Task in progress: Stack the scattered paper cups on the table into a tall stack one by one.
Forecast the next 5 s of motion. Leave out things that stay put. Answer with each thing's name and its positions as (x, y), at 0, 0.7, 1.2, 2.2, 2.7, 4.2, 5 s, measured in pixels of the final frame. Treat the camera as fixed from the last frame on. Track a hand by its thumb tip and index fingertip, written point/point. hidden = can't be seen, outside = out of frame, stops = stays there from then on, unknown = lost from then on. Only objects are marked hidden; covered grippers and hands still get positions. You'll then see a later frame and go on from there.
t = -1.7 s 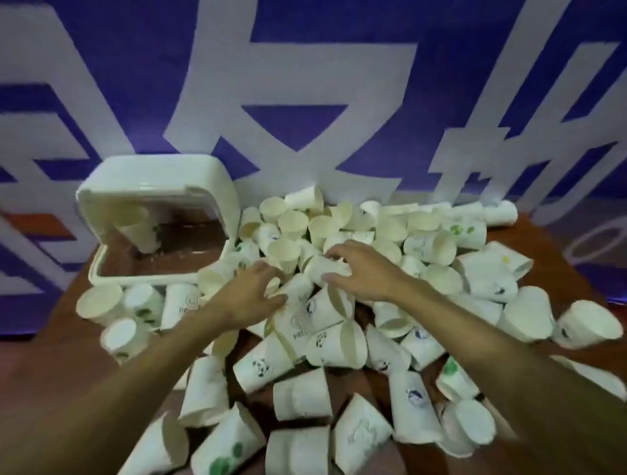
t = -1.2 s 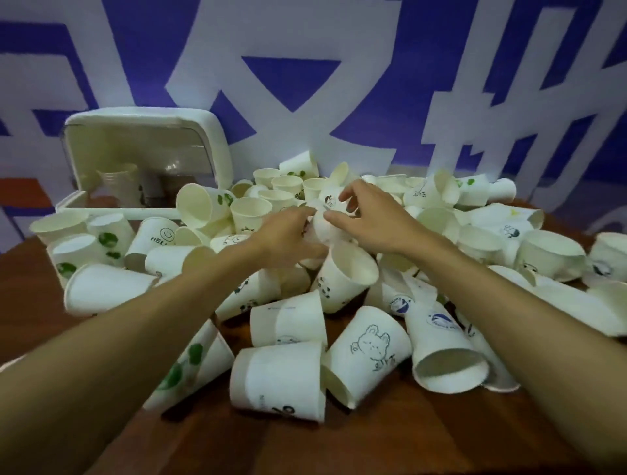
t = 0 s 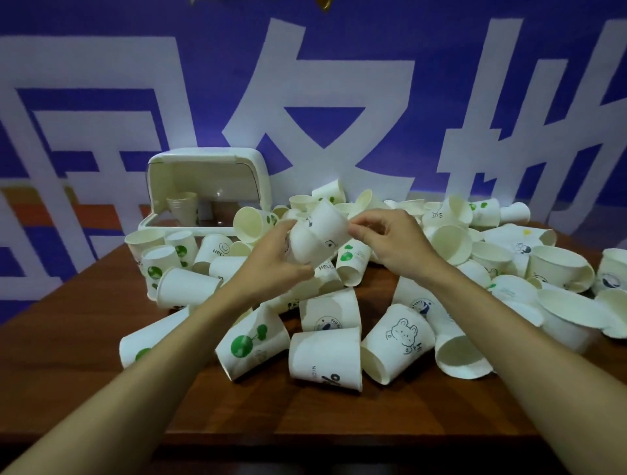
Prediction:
stack of paper cups with blue-logo bottom cup: (302, 245) (267, 264) (281, 251) (252, 262) (277, 250) (229, 317) (248, 341)
paper cup with blue logo: (330, 311) (331, 299) (313, 225) hidden hidden hidden hidden
paper cup with percent sign: (325, 358) (325, 358) (325, 358) (322, 326) (310, 240) hidden hidden
paper cup with green circles: (252, 342) (252, 342) (252, 342) (252, 342) (252, 342) (245, 283) hidden
paper cup with green circles: (155, 340) (155, 340) (155, 340) (155, 340) (155, 340) (155, 340) (162, 305)
left hand: (313, 268)/(308, 225) (283, 271)/(262, 226) (292, 274)/(281, 203) (273, 279)/(248, 215) (285, 280)/(279, 210) (258, 346)/(223, 284) (165, 320)/(145, 286)
right hand: (345, 227)/(341, 230) (337, 301)/(339, 273) (320, 222)/(324, 198) (330, 335)/(322, 304) (308, 215)/(311, 216) (239, 292)/(244, 287) (244, 338)/(260, 285)

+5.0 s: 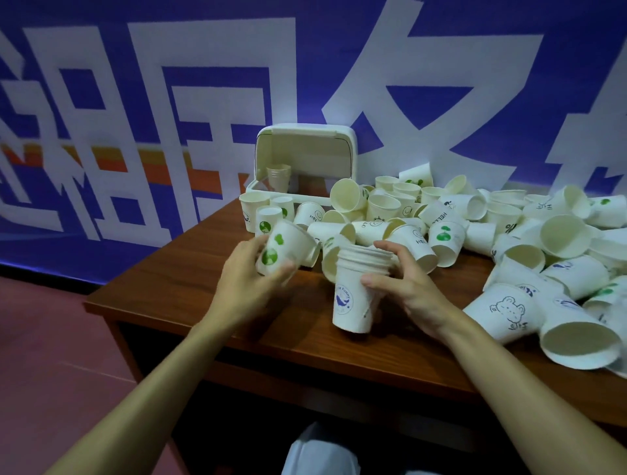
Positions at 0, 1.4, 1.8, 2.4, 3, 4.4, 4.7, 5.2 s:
stack of paper cups with blue-logo bottom cup: (359, 289) (288, 267) (305, 247) (350, 264) (341, 243) (417, 267) (424, 259) (389, 246)
paper cup with green circles: (335, 257) (340, 267) (376, 214) hidden hidden hidden hidden hidden
paper cup with panda print: (387, 257) (387, 257) (387, 257) (387, 258) (397, 202) hidden hidden hidden
paper cup with bear drawing: (502, 313) (502, 313) (502, 313) (502, 313) (502, 313) (497, 238) (471, 221) hidden
left hand: (291, 259)/(274, 231) (297, 238)/(287, 226) (329, 261)/(309, 219) (369, 239)/(352, 219) (365, 247)/(343, 199) (443, 254)/(427, 220) (450, 266)/(422, 203) (410, 231)/(384, 200)
right hand: (363, 282)/(368, 245) (352, 250)/(344, 245) (401, 198)/(402, 196) (406, 235)/(415, 236) (421, 200)/(413, 205) (514, 227)/(514, 230) (482, 210)/(474, 215) (441, 195)/(429, 205)

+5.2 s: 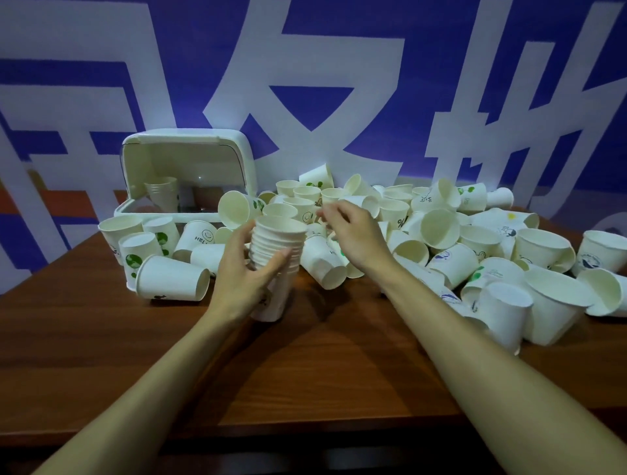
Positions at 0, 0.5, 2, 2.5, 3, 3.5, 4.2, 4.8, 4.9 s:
stack of paper cups with blue-logo bottom cup: (274, 268) (256, 264) (268, 271) (267, 273) (244, 278) (255, 273) (271, 263) (290, 253) (286, 258)
paper cup with hello smiley: (323, 261) (315, 239) hidden hidden hidden hidden hidden hidden hidden
paper cup with green circles: hidden hidden (344, 244) (314, 198) hidden hidden hidden hidden hidden
white paper cup with dark print: (172, 279) (172, 279) (172, 279) (172, 279) (172, 279) (182, 277) (253, 230) hidden hidden
white paper cup: (209, 258) (209, 258) (209, 258) (209, 258) (209, 258) (209, 258) (209, 258) (227, 247) (214, 229)
left hand: (293, 249)/(264, 216) (266, 239)/(240, 202) (285, 251)/(270, 211) (284, 259)/(255, 208) (235, 289)/(226, 234) (150, 281)/(143, 274) (227, 247)/(245, 229) (242, 264)/(225, 226) (232, 242)/(201, 211)
right hand: (322, 205)/(314, 215) (312, 242)/(329, 214) (331, 259)/(358, 231) (300, 204)/(323, 179) (226, 275)/(261, 211) (230, 276)/(248, 235) (250, 283)/(269, 229) (276, 256)/(297, 225) (273, 262)/(292, 226)

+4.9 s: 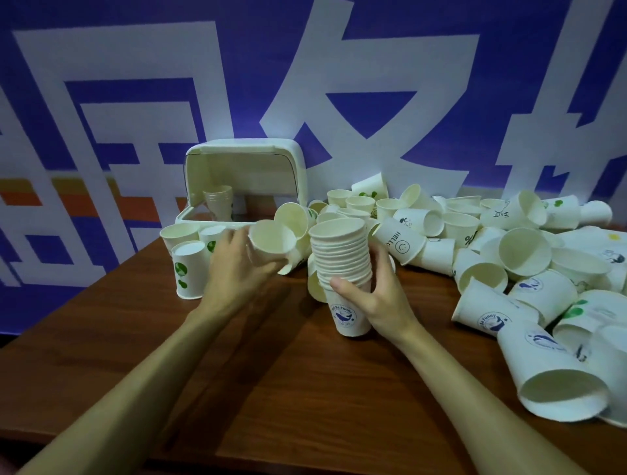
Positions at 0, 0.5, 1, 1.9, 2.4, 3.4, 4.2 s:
stack of paper cups with blue-logo bottom cup: (344, 277) (337, 273) (382, 263) (337, 274) (332, 271) (305, 273) (246, 270)
white paper cup: (269, 242) (316, 219) hidden hidden hidden hidden hidden
white paper cup with line drawing: (317, 279) (325, 277) (333, 275) (306, 251) hidden hidden hidden
white paper cup with black lettering: hidden hidden hidden hidden (377, 258) (367, 200) hidden
left hand: (287, 256)/(257, 222) (319, 225)/(307, 192) (321, 274)/(317, 247) (295, 225)/(306, 210) (337, 259)/(326, 238) (319, 266)/(296, 218) (268, 259)/(243, 215)
right hand: (332, 282)/(351, 242) (320, 288)/(341, 241) (361, 255)/(392, 225) (334, 304)/(341, 244) (331, 288)/(346, 239) (369, 174)/(388, 168) (300, 231)/(315, 203)

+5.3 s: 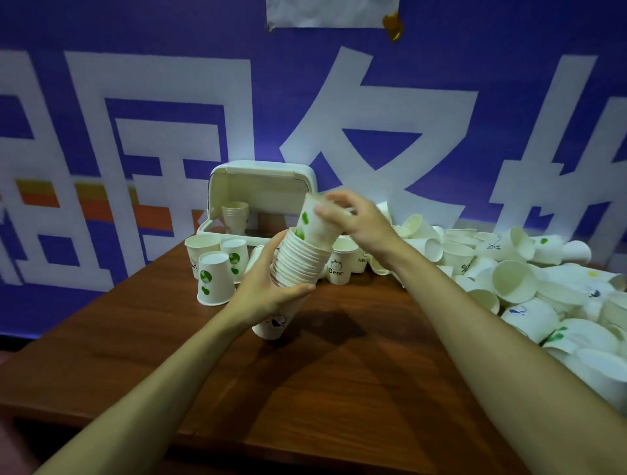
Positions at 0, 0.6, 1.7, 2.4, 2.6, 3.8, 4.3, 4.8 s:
stack of paper cups with blue-logo bottom cup: (290, 284) (243, 278) (293, 281) (301, 269) (297, 269) (285, 278) (300, 269) (296, 272)
paper cup with cartoon print: hidden (297, 267) (331, 214) hidden hidden hidden hidden hidden
paper cup with green circles: (216, 278) (216, 278) (216, 278) (216, 278) (216, 278) (218, 277) (222, 267) (266, 188)
left hand: (315, 287)/(296, 229) (267, 267)/(242, 232) (320, 284)/(298, 231) (317, 261)/(298, 229) (318, 262)/(295, 230) (226, 263)/(218, 241) (226, 247)/(209, 233) (249, 190)/(259, 195)
right hand: (316, 203)/(320, 196) (299, 285)/(292, 246) (341, 207)/(337, 208) (328, 254)/(339, 249) (339, 244)/(345, 257) (288, 243)/(299, 236) (284, 251)/(305, 232) (274, 271)/(296, 236)

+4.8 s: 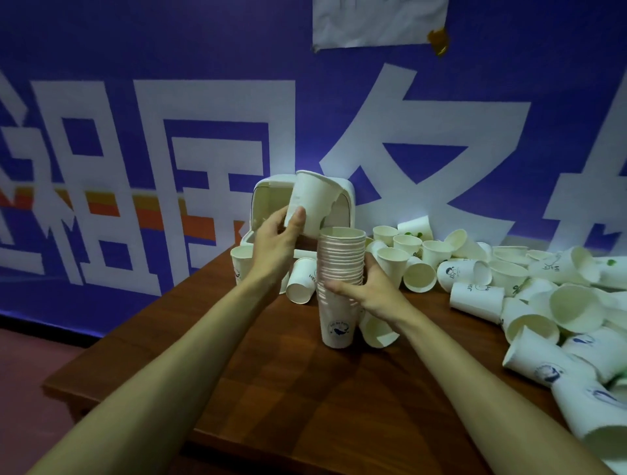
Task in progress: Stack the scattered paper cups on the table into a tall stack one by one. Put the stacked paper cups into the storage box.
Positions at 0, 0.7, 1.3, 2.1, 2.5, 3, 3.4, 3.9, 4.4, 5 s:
stack of paper cups with blue-logo bottom cup: (340, 287) (334, 290) (349, 287) (337, 285) (297, 279) (296, 277) (312, 275) (329, 279) (353, 285) (304, 195)
paper cup with green circles: (312, 204) (331, 216) (351, 225) hidden hidden hidden hidden hidden hidden hidden
paper cup with hello smiley: (377, 326) (377, 326) (377, 326) (377, 326) (379, 318) (335, 212) (316, 227) hidden hidden hidden
small white paper cup: (391, 266) (391, 266) (391, 266) (391, 266) (391, 266) (391, 266) (391, 266) (390, 271) (368, 234) hidden
left hand: (299, 206)/(307, 211) (330, 227)/(318, 214) (355, 235)/(344, 224) (354, 299)/(330, 265) (316, 290)/(289, 259) (313, 292)/(290, 258) (324, 289)/(308, 258) (343, 290)/(322, 265) (361, 296)/(348, 268) (296, 205)/(291, 189)
right hand: (320, 285)/(340, 251) (325, 287)/(338, 250) (374, 198)/(363, 198) (377, 222)/(366, 229) (359, 316)/(386, 293) (355, 187)/(370, 190) (307, 219)/(314, 209) (380, 241)/(382, 237) (350, 277)/(364, 257) (307, 205)/(317, 180)

